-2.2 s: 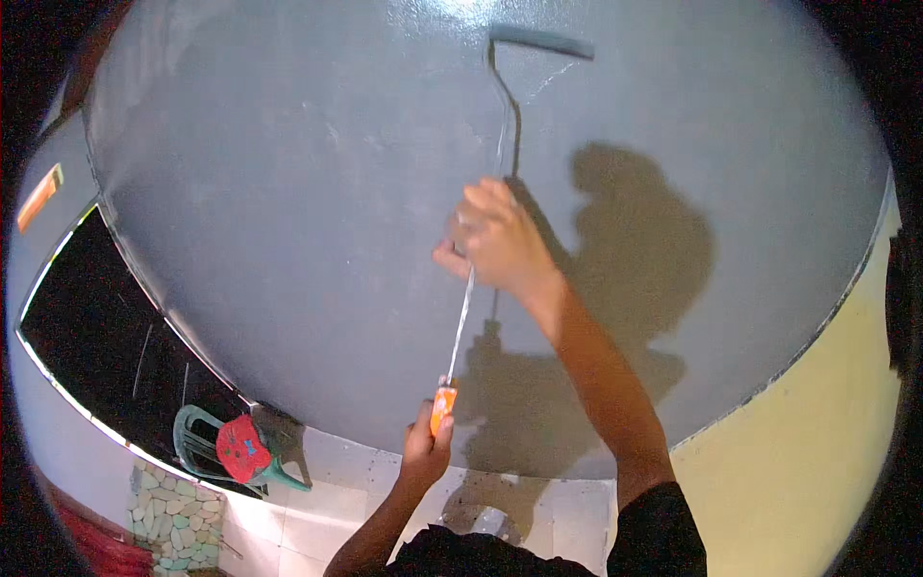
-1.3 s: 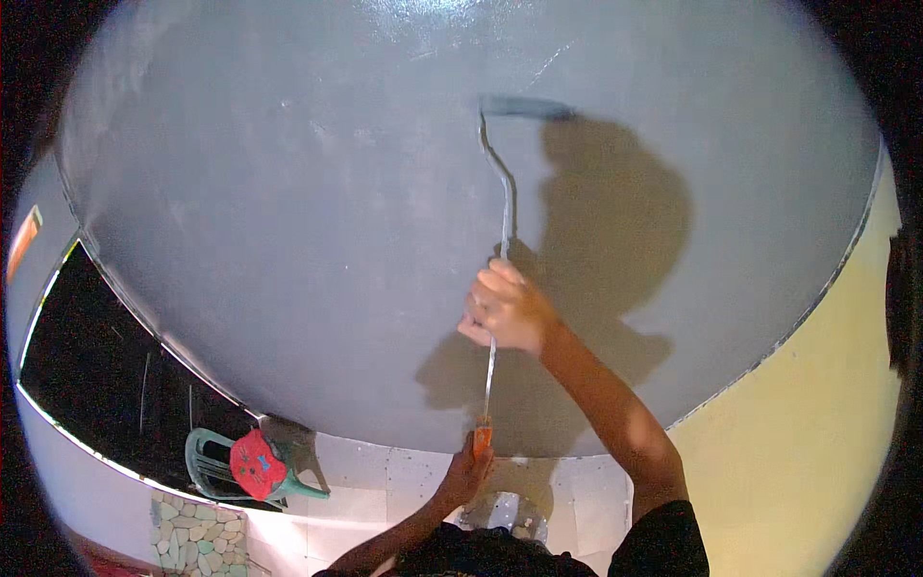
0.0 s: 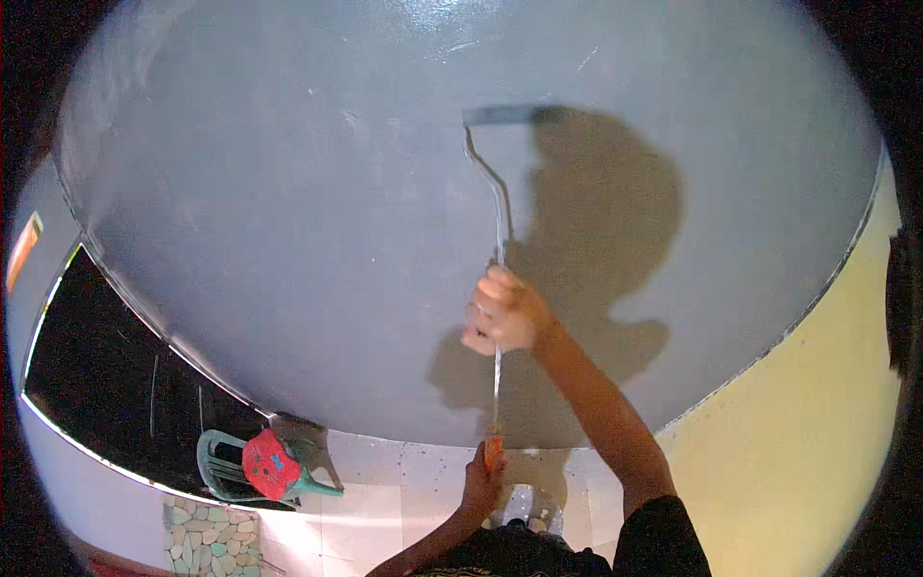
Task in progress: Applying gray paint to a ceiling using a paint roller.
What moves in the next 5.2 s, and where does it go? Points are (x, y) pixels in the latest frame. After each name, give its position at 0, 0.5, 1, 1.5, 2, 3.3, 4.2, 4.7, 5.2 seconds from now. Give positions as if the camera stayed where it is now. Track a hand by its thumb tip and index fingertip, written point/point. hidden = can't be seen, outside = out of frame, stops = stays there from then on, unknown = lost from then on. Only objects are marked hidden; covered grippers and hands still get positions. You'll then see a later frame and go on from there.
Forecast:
long paint roller with orange handle: (500, 278) (487, 279) (489, 271) (485, 262) (474, 263) (454, 227) (429, 277) (416, 260) (408, 258)
left hand: (503, 456)/(487, 432) (469, 449)/(460, 446) (476, 443)/(470, 437) (476, 439)/(472, 428) (462, 449)/(455, 441) (453, 420)/(453, 423) (426, 444)/(429, 458) (418, 436)/(420, 452) (407, 440)/(406, 455)
right hand: (467, 335)/(484, 322) (449, 326)/(462, 318) (451, 319)/(464, 310) (446, 309)/(456, 300) (434, 310)/(439, 300) (409, 275)/(420, 262) (395, 312)/(401, 304) (375, 299)/(384, 291) (365, 299)/(376, 294)

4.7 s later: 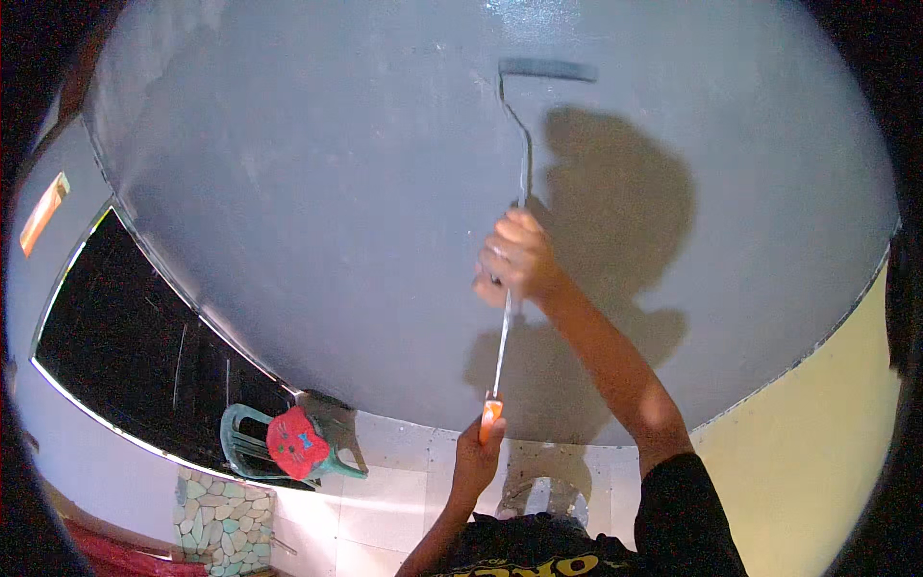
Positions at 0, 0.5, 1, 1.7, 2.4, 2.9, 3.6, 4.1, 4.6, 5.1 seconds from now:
long paint roller with orange handle: (516, 237) (507, 233) (496, 230) (485, 246) (485, 269) (481, 273) (476, 271) (505, 241) (492, 134) (481, 2)
left hand: (495, 418)/(492, 436) (481, 422)/(475, 439) (467, 419)/(463, 440) (466, 421)/(461, 445) (472, 433)/(466, 457) (471, 434)/(470, 448) (462, 434)/(462, 459) (492, 419)/(486, 443) (469, 347)/(472, 367) (450, 271)/(470, 249)
right hand: (475, 271)/(487, 263) (465, 270)/(479, 265) (450, 266)/(466, 263) (445, 286)/(460, 278) (449, 309)/(463, 302) (442, 314)/(454, 301) (441, 310)/(456, 302) (468, 284)/(481, 266) (451, 126)/(467, 116) (428, 4)/outside

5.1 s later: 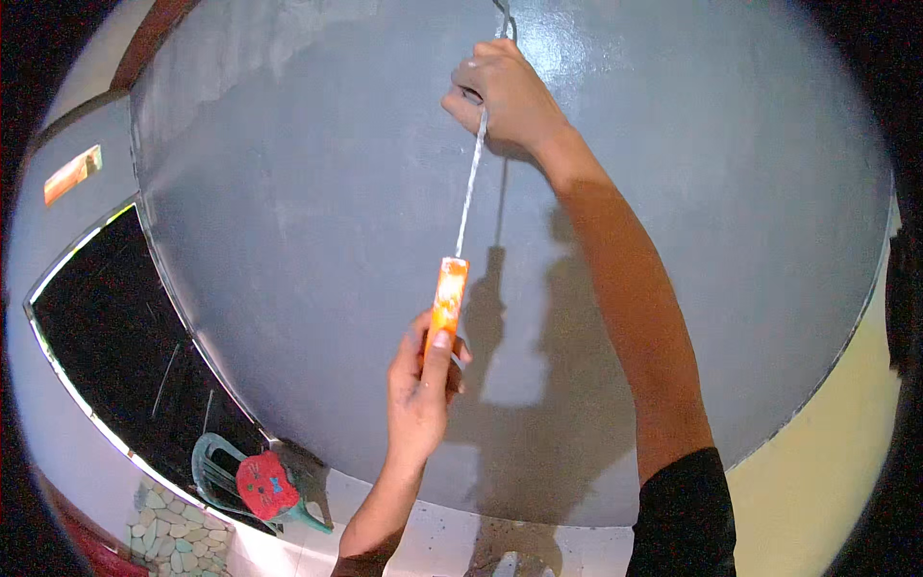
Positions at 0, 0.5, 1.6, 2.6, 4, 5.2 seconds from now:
long paint roller with orange handle: (483, 121) (482, 210) (464, 322) (527, 224) (509, 346) (554, 347)
left hand: (434, 332)/(452, 318) (442, 409)/(450, 390) (425, 495)/(435, 485) (489, 413)/(482, 387) (468, 513)/(467, 504) (504, 520)/(494, 514)
right hand: (445, 113)/(464, 103) (444, 186)/(461, 173) (432, 336)/(447, 325) (490, 200)/(505, 188) (482, 381)/(492, 377) (521, 382)/(533, 374)

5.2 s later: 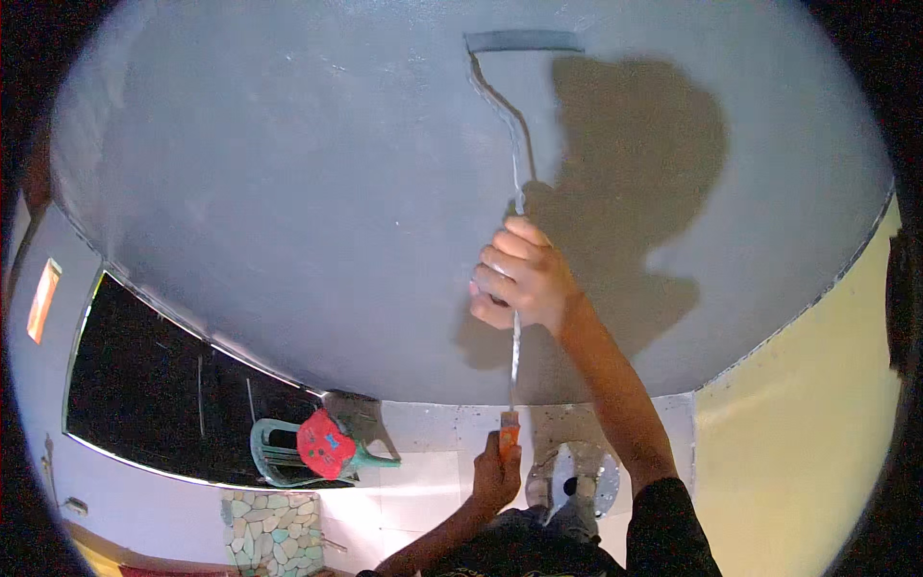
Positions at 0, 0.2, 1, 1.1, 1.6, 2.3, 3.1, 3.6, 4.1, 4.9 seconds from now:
long paint roller with orange handle: (519, 234) (525, 258) (514, 241) (509, 238) (506, 260) (512, 293) (527, 310) (547, 287) (540, 291) (533, 290)
left hand: (515, 447)/(506, 440) (524, 462)/(514, 454) (516, 451)/(504, 433) (513, 448)/(503, 439) (509, 458)/(502, 452) (506, 472)/(500, 459) (529, 474)/(523, 464) (535, 460)/(525, 448) (531, 465)/(522, 452) (522, 462)/(512, 452)
right hand: (473, 298)/(484, 285) (487, 322)/(497, 310) (478, 303)/(493, 295) (476, 301)/(492, 293) (481, 321)/(497, 317) (484, 350)/(489, 340) (501, 367)/(508, 354) (516, 338)/(523, 332) (513, 340)/(524, 335) (504, 337)/(514, 331)

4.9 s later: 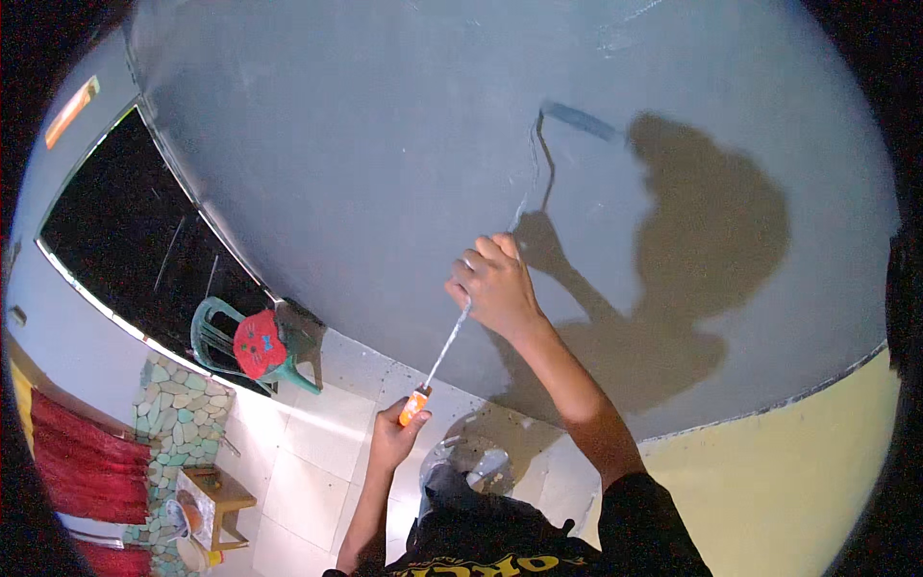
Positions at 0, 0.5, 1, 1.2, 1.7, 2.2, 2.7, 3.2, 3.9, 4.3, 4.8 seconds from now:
long paint roller with orange handle: (500, 257) (505, 250) (505, 254) (497, 270) (493, 270) (506, 258) (498, 287) (499, 293) (496, 284) (484, 286) (540, 333)
left hand: (427, 413)/(422, 401) (432, 410)/(430, 400) (433, 400)/(429, 398) (439, 411)/(433, 415) (438, 410)/(434, 418) (461, 392)/(453, 405) (454, 407)/(448, 424) (450, 408)/(446, 428) (445, 404)/(438, 426) (449, 414)/(458, 414) (451, 422)/(462, 423)
right hand: (456, 282)/(467, 280) (457, 281)/(468, 277) (456, 277)/(467, 274) (453, 296)/(465, 292) (452, 300)/(463, 294) (495, 289)/(514, 253) (465, 354)/(455, 369) (461, 359)/(451, 374) (459, 353)/(447, 368) (469, 380)/(469, 368) (512, 428)/(515, 423)

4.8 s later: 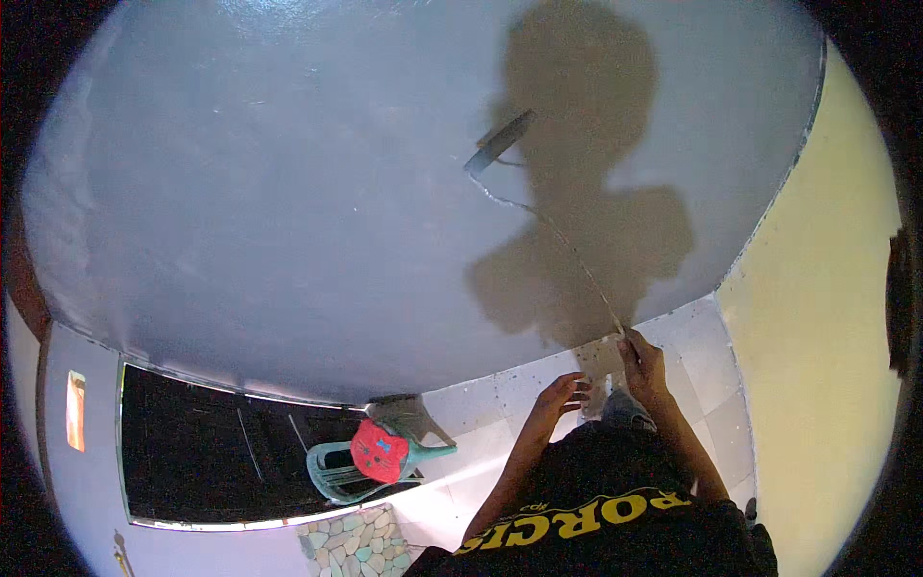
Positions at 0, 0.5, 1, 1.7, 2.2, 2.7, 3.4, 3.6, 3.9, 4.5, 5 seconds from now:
left hand: (569, 382)/(579, 376) (576, 368)/(580, 353) (593, 372)/(600, 356) (593, 373)/(598, 358) (592, 374)/(595, 359) (593, 378)/(594, 360) (589, 379)/(592, 362) (592, 383)/(593, 366) (590, 386)/(590, 370) (579, 383)/(581, 372) (578, 383)/(579, 376)
right hand: (619, 346)/(618, 340) (604, 339)/(600, 329) (600, 333)/(592, 323) (598, 332)/(591, 325) (595, 332)/(587, 323) (595, 334)/(586, 323) (597, 336)/(595, 317) (596, 332)/(596, 311) (596, 319)/(595, 306) (585, 330)/(583, 313) (582, 331)/(577, 317)

